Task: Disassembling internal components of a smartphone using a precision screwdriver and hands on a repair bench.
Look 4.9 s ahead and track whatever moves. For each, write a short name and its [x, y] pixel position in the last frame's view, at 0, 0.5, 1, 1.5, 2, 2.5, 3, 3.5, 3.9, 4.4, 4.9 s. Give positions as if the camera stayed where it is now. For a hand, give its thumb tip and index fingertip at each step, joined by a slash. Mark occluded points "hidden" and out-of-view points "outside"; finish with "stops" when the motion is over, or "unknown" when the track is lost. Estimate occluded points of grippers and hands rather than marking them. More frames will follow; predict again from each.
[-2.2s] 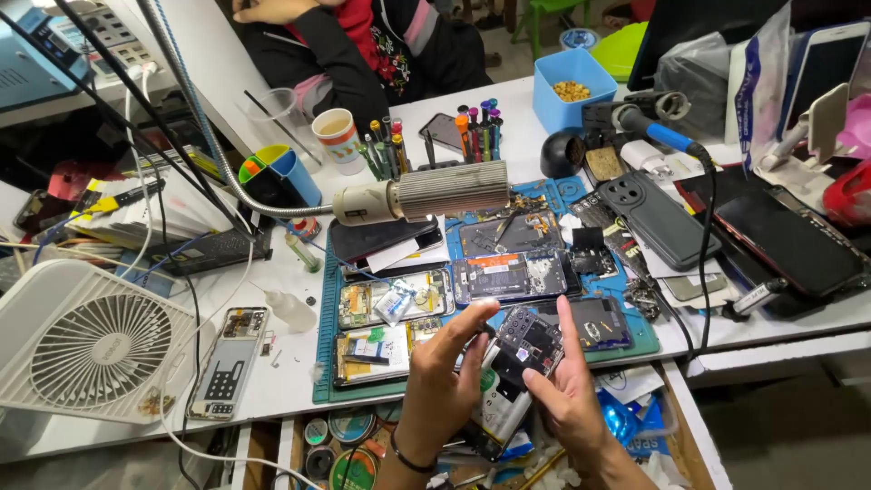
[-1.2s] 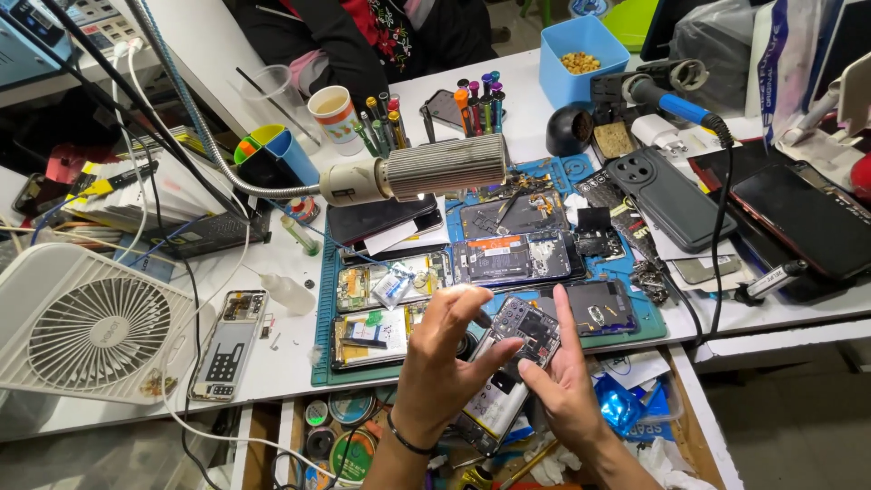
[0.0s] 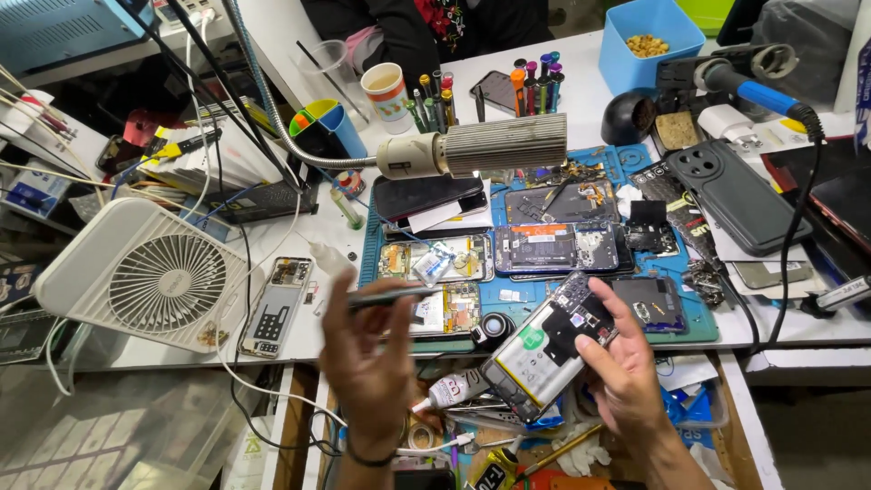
opened smartphone with green battery sticker: [550, 346] [547, 356] [543, 357] [544, 356] [544, 357] [546, 359] [545, 360] [546, 359] [540, 362] [546, 368] [534, 369]
dark precision screwdriver: [392, 295] [290, 313] [293, 307] [299, 313] [312, 329] [322, 338] [324, 339] [325, 341] [491, 367] [515, 377] [467, 370]
left hand: [404, 306]/[353, 275] [300, 315]/[264, 294] [304, 308]/[274, 286] [311, 314]/[291, 308] [314, 338]/[318, 301] [301, 357]/[336, 304] [317, 346]/[335, 295] [320, 353]/[328, 294] [490, 382]/[495, 311] [503, 399]/[524, 327] [478, 390]/[441, 310]
right hand: [580, 342]/[595, 281] [578, 347]/[572, 326] [576, 350]/[568, 328] [577, 350]/[568, 326] [579, 350]/[570, 327] [580, 350]/[571, 327] [581, 349]/[570, 326] [581, 351]/[568, 326] [572, 347]/[553, 332] [561, 353]/[552, 348] [553, 351]/[544, 353]

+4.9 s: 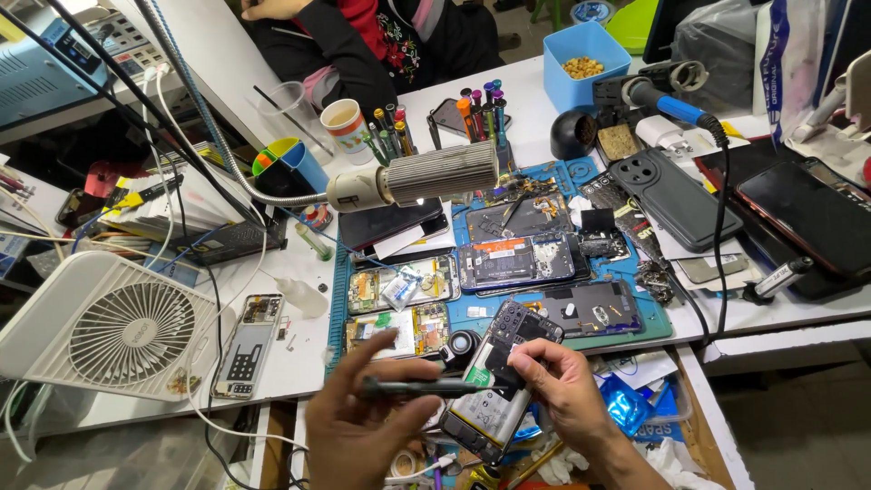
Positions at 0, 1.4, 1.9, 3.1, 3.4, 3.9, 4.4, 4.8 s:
opened smartphone with green battery sticker: [501, 380] [505, 389] [503, 397] [487, 408] [484, 414] [487, 417] [483, 427] [486, 429]
dark precision screwdriver: [425, 388] [478, 383] [463, 379] [431, 374] [429, 369] [428, 366] [429, 367] [432, 356]
left hand: [436, 406]/[395, 333] [481, 397]/[451, 380] [472, 389]/[444, 361] [438, 402]/[402, 385] [433, 395]/[400, 378] [439, 385]/[410, 372] [438, 391]/[416, 366] [445, 374]/[415, 340]
right hand: [517, 359]/[509, 362] [519, 359]/[517, 386] [516, 361]/[517, 391] [500, 398]/[520, 304] [498, 404]/[518, 306] [498, 408]/[511, 308] [494, 416]/[501, 318] [497, 416]/[507, 315]

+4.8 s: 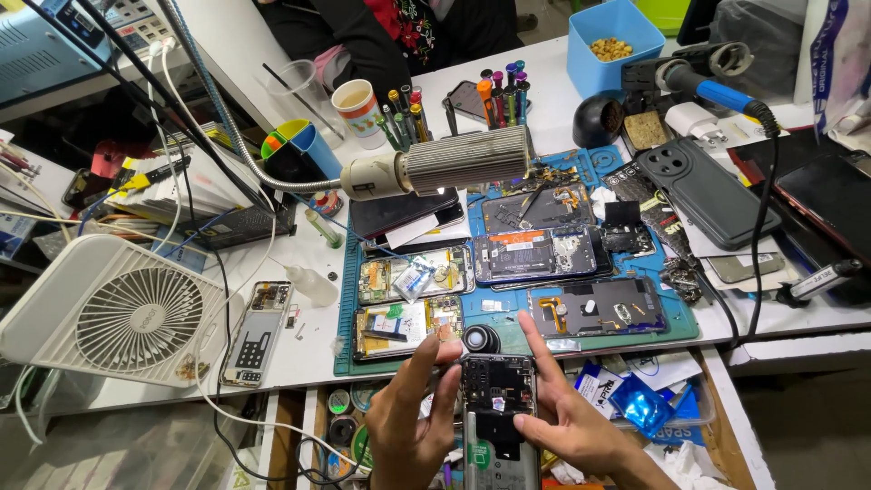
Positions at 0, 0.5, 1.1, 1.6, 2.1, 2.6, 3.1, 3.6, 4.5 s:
opened smartphone with green battery sticker: [499, 431] [503, 432] [504, 431] [510, 412] stops
dark precision screwdriver: [446, 357] [455, 361] [443, 362] [460, 367] [451, 373] [460, 385] [463, 389] stops
left hand: [460, 375]/[429, 341] [458, 378]/[452, 341] [445, 372]/[446, 341] [449, 373]/[421, 333] [443, 380]/[408, 341] [460, 392]/[424, 362] stops
right hand: [511, 418]/[524, 313] [517, 421]/[528, 310] [517, 419]/[524, 311] [527, 374]/[508, 385] [524, 376]/[519, 389] [524, 372]/[520, 394] [523, 374]/[526, 402] stops

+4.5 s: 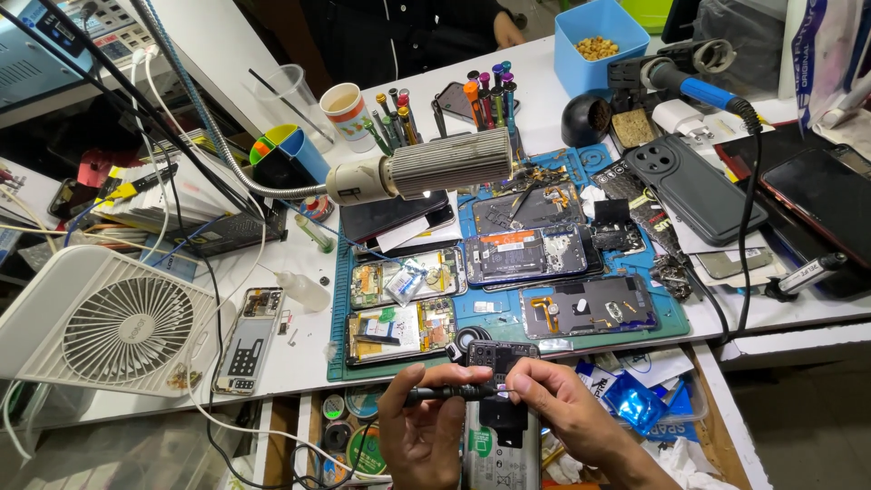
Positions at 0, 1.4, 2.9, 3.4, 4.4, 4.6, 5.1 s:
opened smartphone with green battery sticker: [501, 418] [503, 418] [504, 420] [505, 415] [513, 401] stops
dark precision screwdriver: [456, 392] [464, 404] [428, 383] [373, 384] [466, 400] stops
left hand: [455, 400]/[418, 365] [470, 404]/[480, 389] [445, 398]/[443, 344] [355, 379]/[313, 354] [478, 411]/[449, 400] [479, 414]/[447, 400] [479, 397]/[448, 390]
right hand: [512, 377]/[520, 402] [514, 372]/[519, 399] [517, 372]/[519, 396] [522, 366]/[521, 386] stops

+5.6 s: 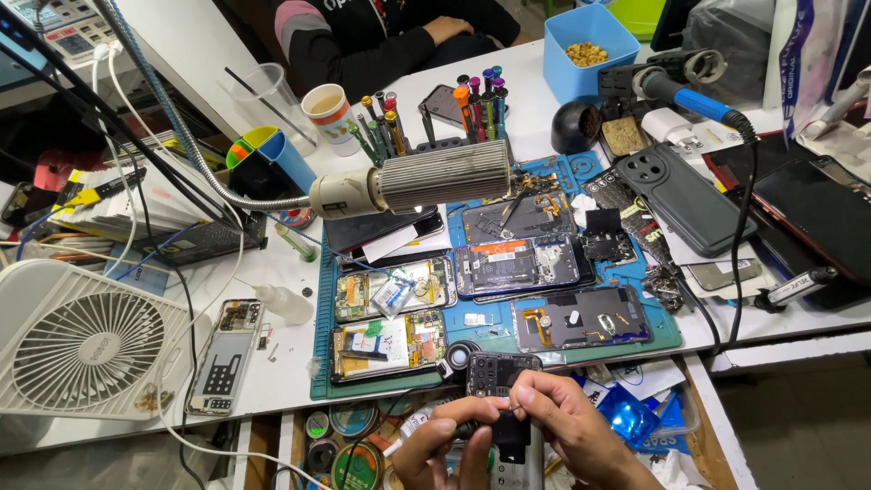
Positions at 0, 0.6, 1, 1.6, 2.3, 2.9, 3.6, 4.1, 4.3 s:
opened smartphone with green battery sticker: [506, 430] [506, 432] [504, 424] [496, 423] [493, 428] [490, 438] stops
dark precision screwdriver: [465, 429] [471, 429] [414, 429] [421, 423] [424, 418] [418, 416] [419, 415] [422, 415] [428, 411]
left hand: [483, 429]/[448, 424] [487, 432]/[455, 425] [431, 434]/[389, 422] [434, 427]/[398, 419] [438, 422]/[406, 407] [427, 421]/[397, 412] [428, 417]/[400, 410] [432, 419]/[408, 410] [440, 420]/[419, 411]
right hand: [518, 389]/[523, 417] [520, 383]/[522, 419] [523, 418]/[523, 406] [508, 413]/[539, 308] [506, 421]/[534, 314] [502, 434]/[518, 327] [502, 434]/[515, 329] stops

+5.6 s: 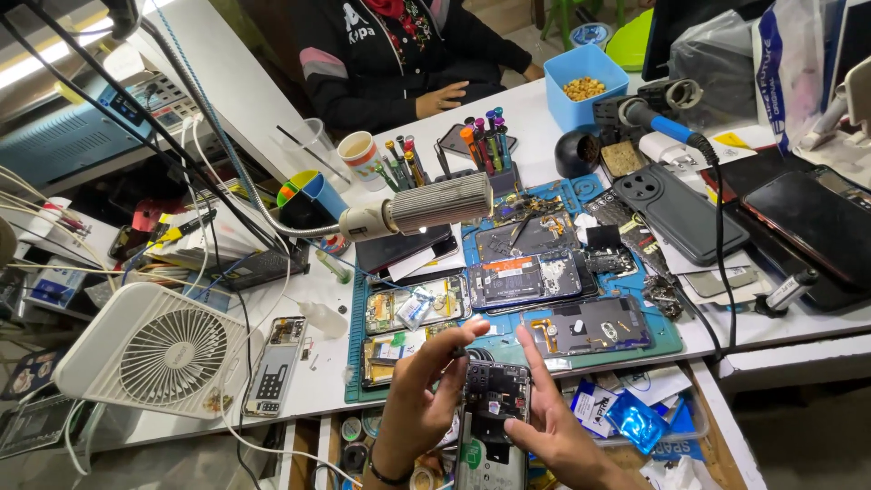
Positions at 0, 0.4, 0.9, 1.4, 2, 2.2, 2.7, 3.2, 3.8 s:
left hand: [466, 364]/[474, 334] [460, 345]/[432, 316] [466, 347]/[432, 321] [470, 347]/[434, 321] [476, 369]/[435, 333] [469, 342]/[430, 320] [478, 376]/[447, 330] [467, 366]/[461, 334] [461, 361]/[434, 334]

